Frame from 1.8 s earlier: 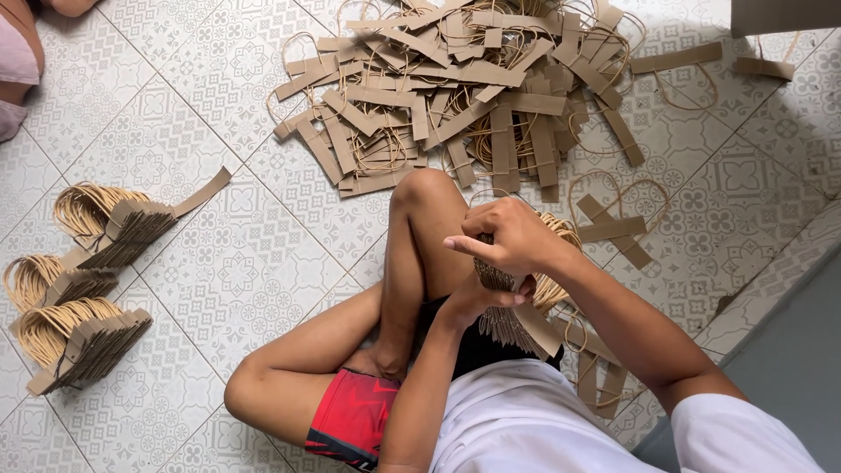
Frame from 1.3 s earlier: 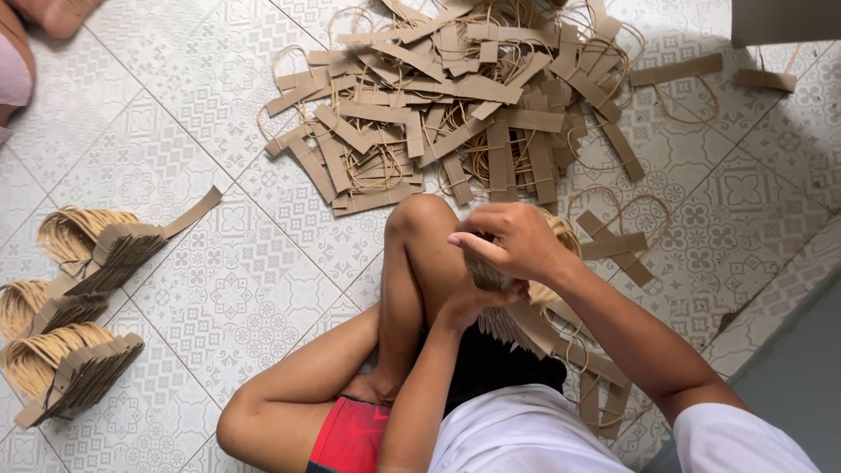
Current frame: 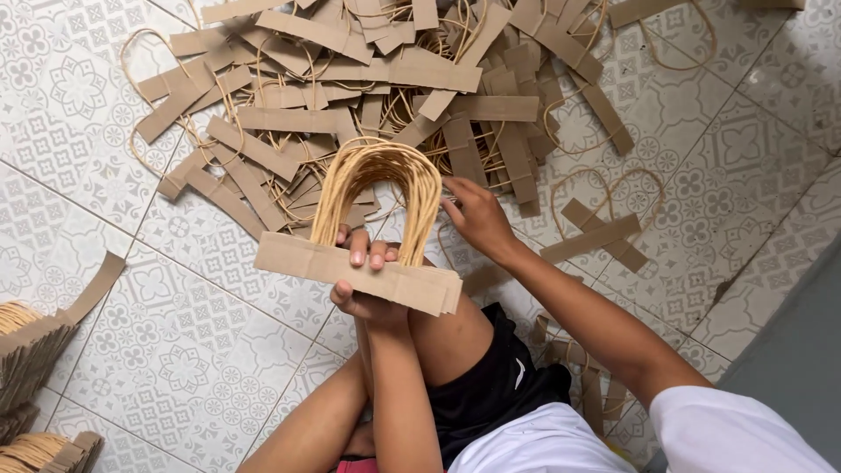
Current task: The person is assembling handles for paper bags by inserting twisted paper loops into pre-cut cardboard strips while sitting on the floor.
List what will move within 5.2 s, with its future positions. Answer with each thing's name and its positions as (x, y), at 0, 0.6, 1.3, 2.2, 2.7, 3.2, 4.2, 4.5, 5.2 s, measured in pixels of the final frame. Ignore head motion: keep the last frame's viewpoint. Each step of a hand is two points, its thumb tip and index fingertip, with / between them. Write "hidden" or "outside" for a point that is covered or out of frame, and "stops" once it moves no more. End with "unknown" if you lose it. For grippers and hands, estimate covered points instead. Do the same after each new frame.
thick stack of paper bag handles: (368, 236) (362, 237) (367, 228) (367, 235) (375, 262) (412, 328) (410, 337) (410, 343) (400, 342)
small bunch of paper bag handles: hidden hidden (507, 169) (530, 157) (568, 279) (435, 346) hidden hidden hidden
left hand: (342, 290)/(335, 241) (335, 284)/(332, 238) (338, 276)/(335, 232) (336, 279)/(334, 238) (356, 293)/(354, 247) (380, 350)/(379, 298) (370, 382)/(370, 343) (365, 388)/(366, 348) (365, 390)/(367, 352)
right hand: (440, 201)/(439, 180) (444, 226)/(449, 210) (467, 211)/(469, 203) (537, 154)/(522, 153) (714, 256)/(700, 275) (464, 275)/(458, 208) (453, 437)/(411, 389) (438, 428)/(416, 388) (412, 440)/(380, 411)

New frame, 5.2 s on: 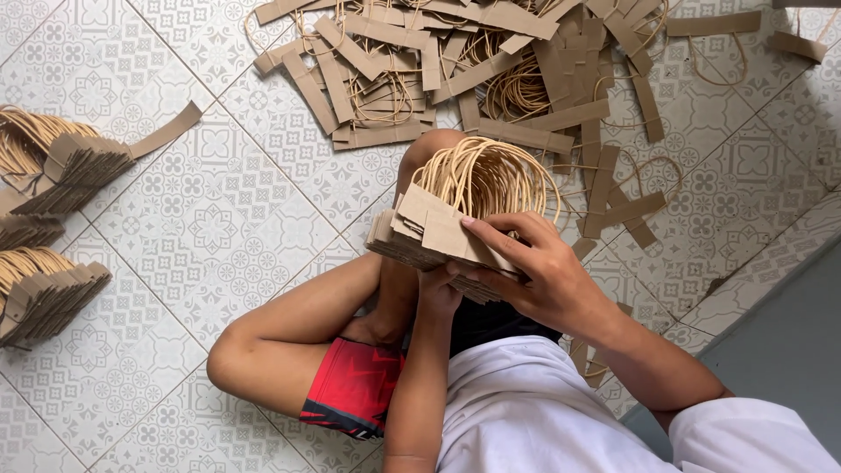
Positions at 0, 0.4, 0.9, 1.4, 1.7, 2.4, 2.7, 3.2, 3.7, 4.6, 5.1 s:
thick stack of paper bag handles: (463, 217) (458, 214) (454, 214) (447, 214) (446, 209) (439, 221) (424, 209) (420, 209) (434, 227) (414, 245) (417, 235)
left hand: (402, 274)/(409, 247) (400, 274)/(408, 248) (397, 277)/(404, 252) (425, 243)/(433, 216) (426, 246)/(434, 220) (416, 248)/(412, 211) (403, 238)/(403, 204) (404, 244)/(397, 212) (418, 272)/(421, 241) (393, 293)/(395, 245) (392, 279)/(404, 256)
right hand: (469, 272)/(463, 220) (455, 275)/(448, 235) (454, 251)/(449, 218) (445, 263)/(435, 225) (453, 282)/(450, 254) (609, 306)/(510, 238) (541, 299)/(516, 226) (504, 254)/(490, 216) (592, 291)/(516, 216) (480, 113)/(506, 108) (502, 132)/(511, 130)

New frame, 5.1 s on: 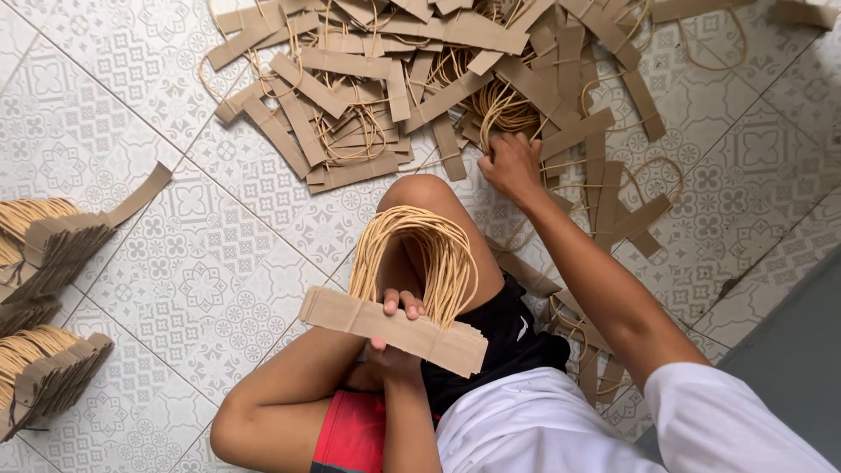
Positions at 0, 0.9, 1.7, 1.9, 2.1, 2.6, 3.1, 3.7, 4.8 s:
thick stack of paper bag handles: (402, 297) (399, 307) (402, 312) (413, 330) (435, 323) (428, 324) (436, 337) (442, 335) (434, 325)
small bunch of paper bag handles: (523, 121) (595, 188) (595, 278) (543, 369) (453, 378) (441, 379) hidden hidden hidden
left hand: (380, 351)/(391, 321) (376, 351)/(386, 316) (382, 356)/(388, 314) (412, 366)/(421, 323) (415, 364)/(421, 321) (424, 365)/(424, 320) (429, 362)/(426, 315) (437, 359)/(429, 308) (445, 365)/(427, 311)
right hand: (484, 159)/(494, 155) (598, 204)/(601, 189) (697, 232)/(675, 222) (604, 276)/(595, 293) (462, 285)/(448, 270) (439, 323)/(424, 321) (438, 448)/(420, 405) (438, 436)/(422, 407) (403, 431)/(390, 395)

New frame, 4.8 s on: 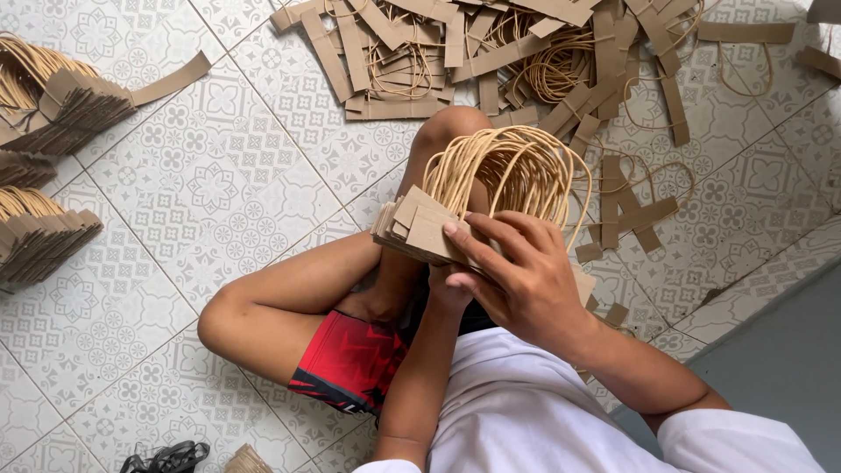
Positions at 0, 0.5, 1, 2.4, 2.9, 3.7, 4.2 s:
thick stack of paper bag handles: (480, 208) (464, 203) (450, 199) (422, 211) (412, 206) (401, 208) (374, 206)
single paper handle with cardboard strip: hidden hidden hidden (451, 239) (445, 238) (474, 250) (595, 197)
left hand: (468, 268)/(458, 219) (460, 276)/(448, 223) (458, 275)/(443, 219) (398, 252)/(401, 207) (402, 253)/(398, 209) (379, 255)/(382, 213) (352, 247)/(354, 214)
right hand: (448, 273)/(448, 230) (467, 259)/(469, 244) (467, 272)/(449, 246) (515, 276)/(513, 241) (512, 284)/(514, 248) (530, 307)/(544, 268) (678, 262)/(703, 221)

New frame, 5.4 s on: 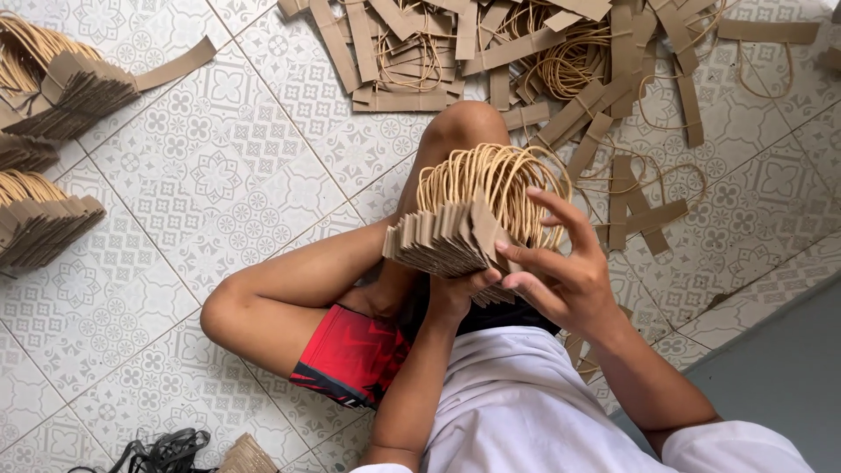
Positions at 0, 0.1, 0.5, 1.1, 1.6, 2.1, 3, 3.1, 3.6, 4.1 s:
thick stack of paper bag handles: (470, 221) (475, 223) (491, 229) (456, 233) (368, 245) (296, 260) (302, 192) (299, 183) (291, 178) (298, 175)
left hand: (495, 281)/(473, 235) (504, 291)/(486, 245) (513, 296)/(499, 245) (490, 290)/(475, 240) (410, 291)/(396, 255) (340, 286)/(323, 259) (306, 218)/(323, 198) (302, 208)/(324, 190) (312, 190)/(287, 186) (316, 190)/(299, 197)
right hand: (500, 279)/(500, 252) (493, 276)/(519, 257) (489, 259)/(495, 212) (483, 293)/(439, 170) (359, 266)/(367, 247) (326, 282)/(352, 260) (340, 208)/(331, 207) (333, 195)/(326, 203) (274, 199)/(301, 184) (289, 195)/(319, 187)

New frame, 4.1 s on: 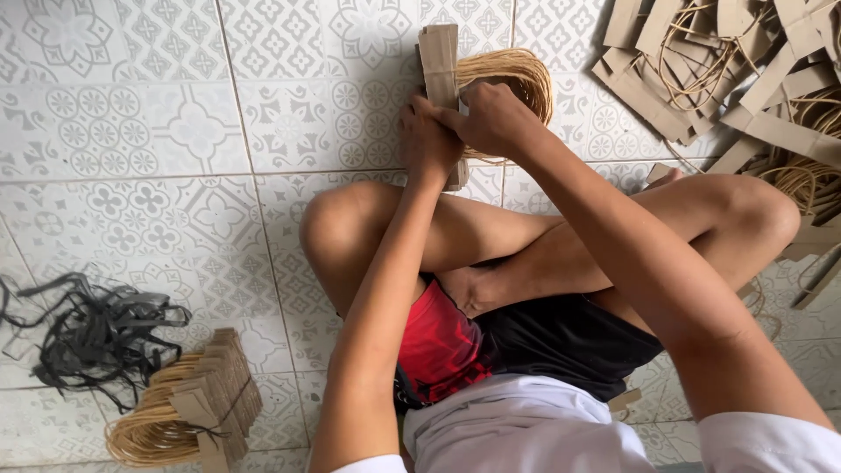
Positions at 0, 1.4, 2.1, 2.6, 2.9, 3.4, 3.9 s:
thick stack of paper bag handles: (470, 102) (478, 87) (475, 92) (474, 92) (471, 91) (475, 92) (574, 193)
left hand: (455, 118)/(426, 106) (480, 118)/(440, 96) (456, 87)/(426, 84) (425, 89)/(404, 86) (418, 95)/(403, 77) (437, 92)/(411, 75) (635, 204)/(655, 206)
right hand: (437, 114)/(473, 126) (449, 95)/(484, 124) (459, 148)/(469, 161) (480, 150)/(474, 148) (426, 95)/(472, 140) (438, 102)/(463, 102) (754, 257)/(756, 232)

